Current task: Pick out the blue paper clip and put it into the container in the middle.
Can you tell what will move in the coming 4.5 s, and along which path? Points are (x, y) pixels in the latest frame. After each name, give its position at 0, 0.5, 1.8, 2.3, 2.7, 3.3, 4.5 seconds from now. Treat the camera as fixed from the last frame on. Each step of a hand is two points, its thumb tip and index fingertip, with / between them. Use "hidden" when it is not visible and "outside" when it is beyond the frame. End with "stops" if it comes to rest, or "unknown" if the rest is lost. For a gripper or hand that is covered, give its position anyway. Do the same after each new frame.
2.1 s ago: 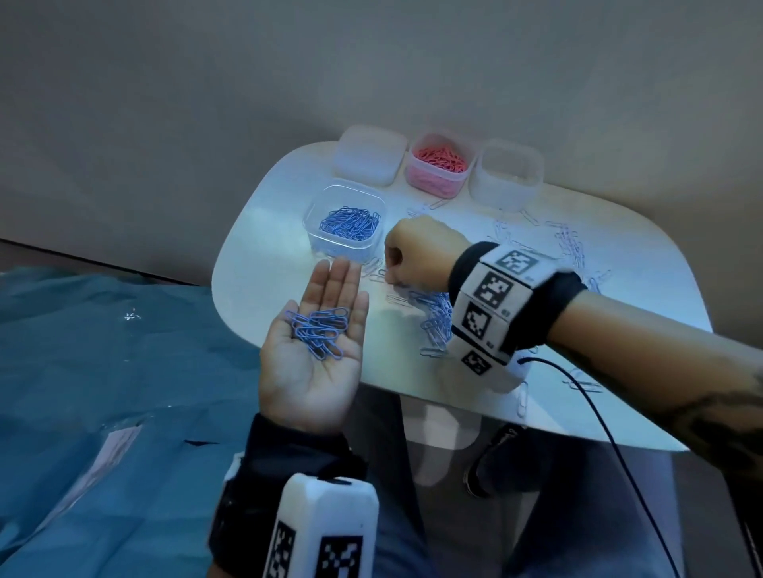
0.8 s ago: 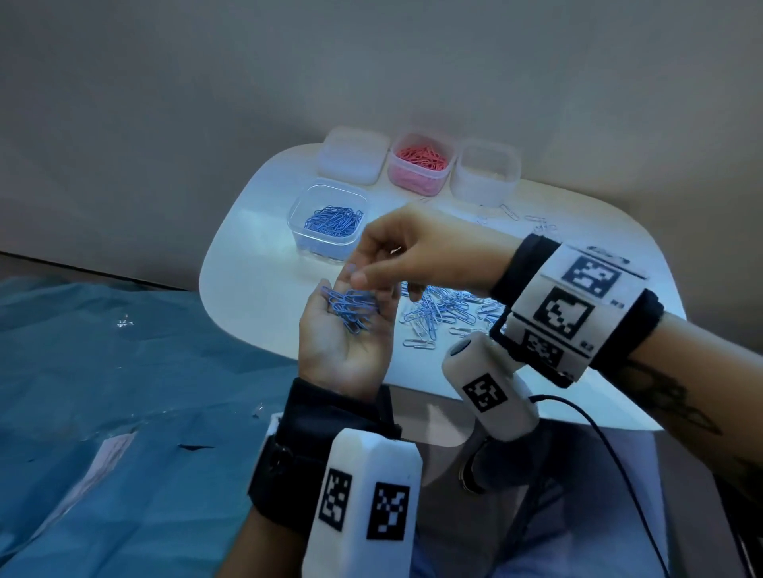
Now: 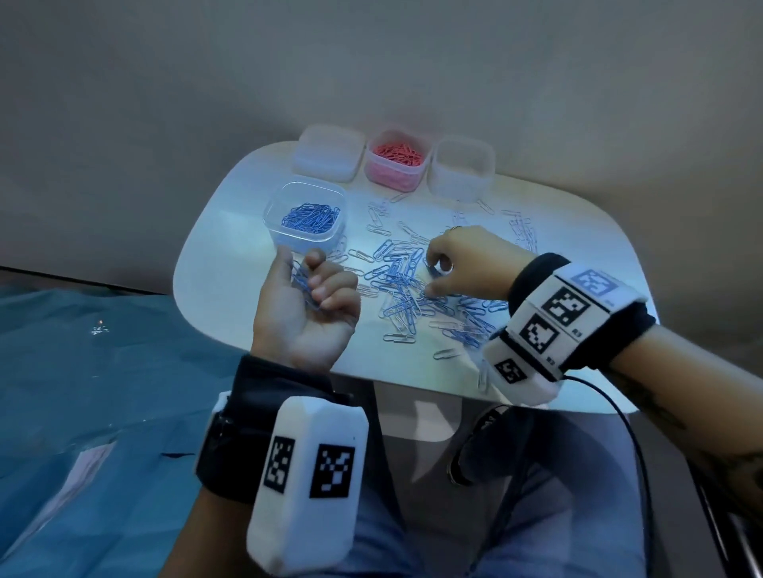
bunch of blue paper clips: (303, 281) (315, 287) (398, 287) (470, 280) (468, 270) (439, 256) (370, 274)
left hand: (296, 238)/(310, 262) (321, 248)/(324, 272) (382, 241)/(428, 235) (448, 235)/(504, 223) (446, 228)/(494, 222) (421, 218)/(462, 212) (354, 235)/(392, 220)
right hand: (420, 289)/(429, 264) (422, 285)/(430, 263) (481, 216)/(495, 215) (492, 220)/(516, 221) (490, 211)/(489, 231) (491, 177)/(521, 190) (432, 236)/(450, 238)

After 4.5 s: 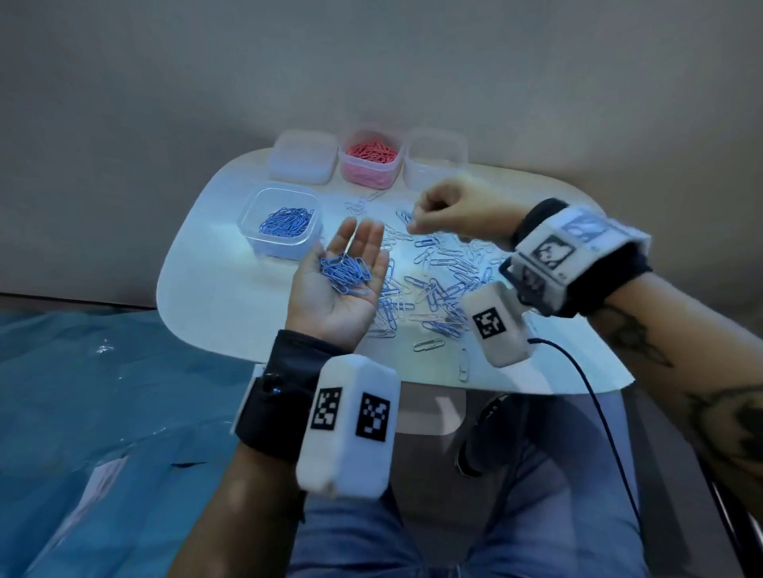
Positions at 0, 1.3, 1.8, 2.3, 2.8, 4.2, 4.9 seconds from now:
bunch of blue paper clips: (345, 273) (332, 272) (329, 273) (321, 276) (361, 294) (344, 280) (348, 276)
left hand: (327, 236)/(359, 218) (313, 236)/(350, 214) (312, 238)/(347, 212) (311, 242)/(340, 218) (365, 253)/(364, 283) (337, 246)/(348, 237) (340, 242)/(356, 233)
right hand: (404, 230)/(420, 231) (428, 260)/(424, 260) (417, 252)/(420, 258) (438, 227)/(443, 235) (420, 221)/(432, 226) (461, 291)/(447, 278) (453, 290)/(449, 291)

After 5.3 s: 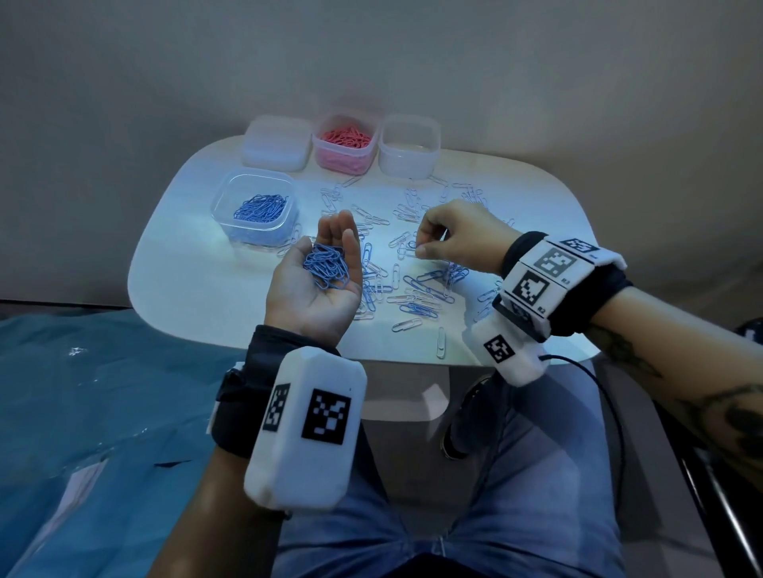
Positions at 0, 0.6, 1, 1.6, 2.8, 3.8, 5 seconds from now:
left hand: (317, 230)/(334, 219) (319, 232)/(334, 220) (317, 235)/(334, 224) (322, 241)/(349, 224) (271, 179)/(276, 197) (320, 260)/(324, 252) (242, 252)/(257, 237)
right hand: (414, 251)/(416, 248) (426, 277)/(424, 274) (414, 281)/(413, 272) (424, 267)/(430, 277) (420, 248)/(421, 252) (347, 259)/(349, 253) (363, 256)/(360, 250)

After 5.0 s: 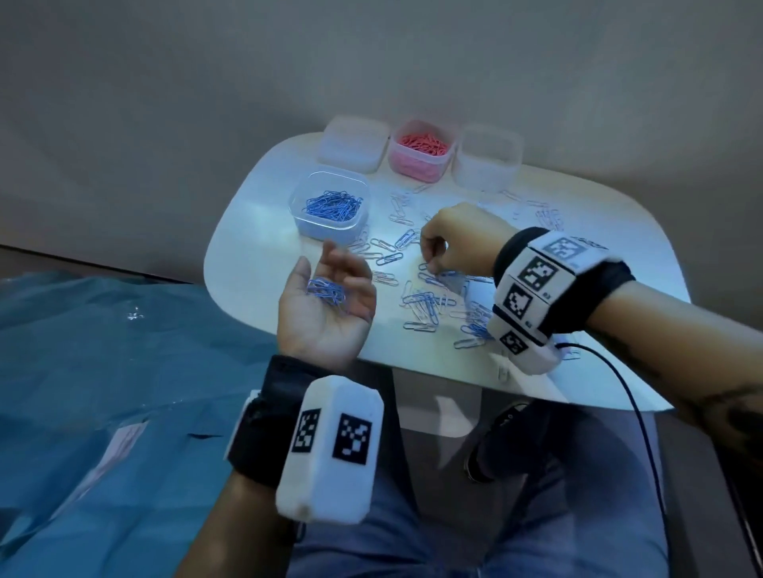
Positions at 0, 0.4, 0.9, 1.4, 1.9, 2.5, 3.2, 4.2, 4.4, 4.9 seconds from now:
bunch of blue paper clips: (327, 291) (355, 274) (391, 252) (429, 228) (448, 229) (471, 230) (478, 228) (465, 225) (462, 223) (370, 256)
left hand: (315, 249)/(336, 237) (431, 266)/(429, 267) (426, 285)/(414, 281) (450, 204)/(440, 221) (465, 156)/(474, 190) (458, 196)/(472, 196) (452, 191)/(509, 176) (414, 196)/(485, 180) (413, 192)/(488, 177) (358, 222)/(386, 204)
right hand: (428, 265)/(426, 259) (451, 242)/(446, 232) (455, 261)/(453, 258) (492, 232)/(499, 245) (471, 197)/(491, 201) (474, 206)/(507, 194) (497, 203)/(508, 204) (485, 139)/(495, 139) (467, 190)/(475, 196) (460, 204)/(469, 204)

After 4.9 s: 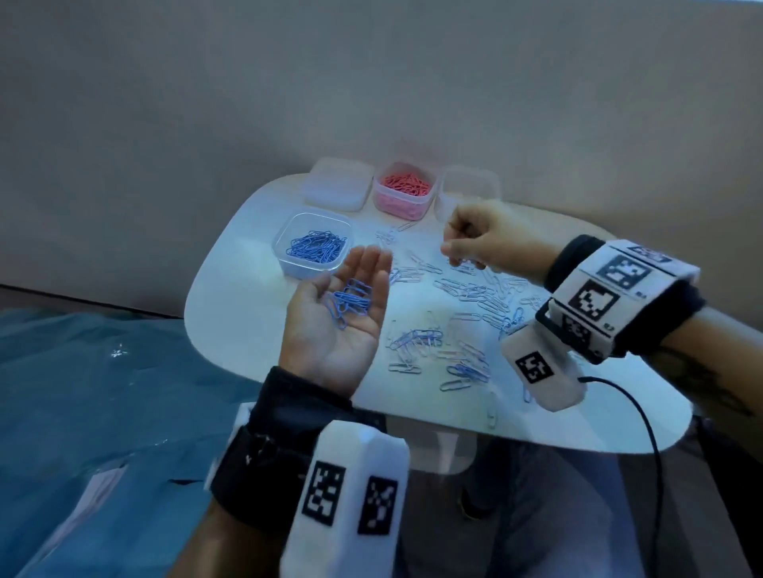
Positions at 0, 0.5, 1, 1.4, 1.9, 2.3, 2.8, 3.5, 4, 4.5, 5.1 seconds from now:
bunch of blue paper clips: hidden hidden hidden hidden hidden hidden hidden (531, 345) (635, 384) (636, 398) (677, 411)
left hand: (339, 265)/(366, 249) (328, 213)/(332, 221) (380, 271)/(374, 245) (371, 301)/(372, 300) (420, 328)/(427, 313) (425, 338)/(420, 328) (459, 287)/(449, 279) (558, 328)/(548, 332) (473, 377)/(474, 367) (480, 345)/(482, 348) (529, 334)/(513, 322)
right hand: (440, 245)/(449, 246) (389, 272)/(380, 267) (393, 279)/(382, 271) (385, 267)/(388, 255) (427, 224)/(427, 238) (563, 288)/(563, 296) (553, 314)/(547, 309) (570, 295)/(511, 294) (658, 341)/(631, 334) (669, 357)/(635, 349) (717, 372)/(679, 363)

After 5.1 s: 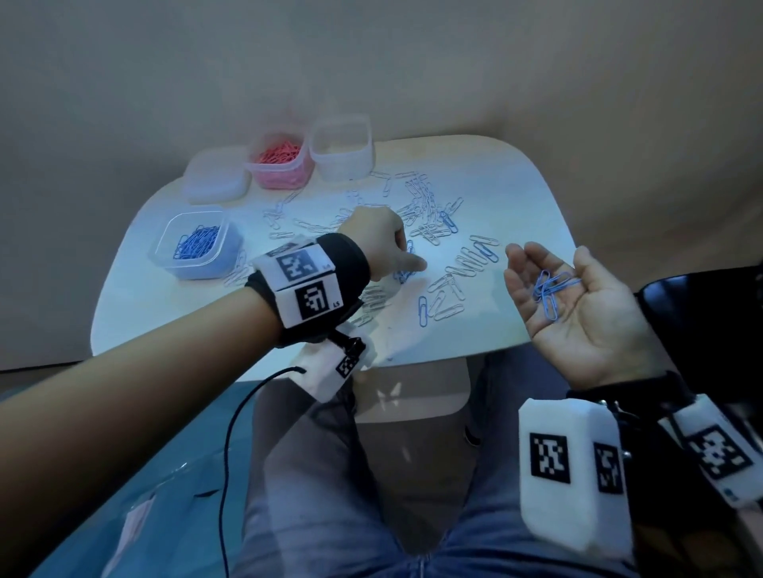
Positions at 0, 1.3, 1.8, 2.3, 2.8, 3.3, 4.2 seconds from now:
bunch of blue paper clips: (550, 291) (486, 267) (490, 267) (490, 267) (503, 265) (511, 267) (499, 260)
left hand: (420, 262)/(403, 256) (467, 185)/(447, 208) (469, 258)/(457, 258) (373, 230)/(362, 234) (395, 255)/(391, 250) (408, 236)/(404, 225) (469, 222)/(459, 218)
right hand: (580, 242)/(535, 245) (503, 229)/(462, 227) (507, 227)/(462, 222) (505, 233)/(471, 229) (519, 229)/(486, 225) (529, 233)/(493, 227) (518, 226)/(483, 221)

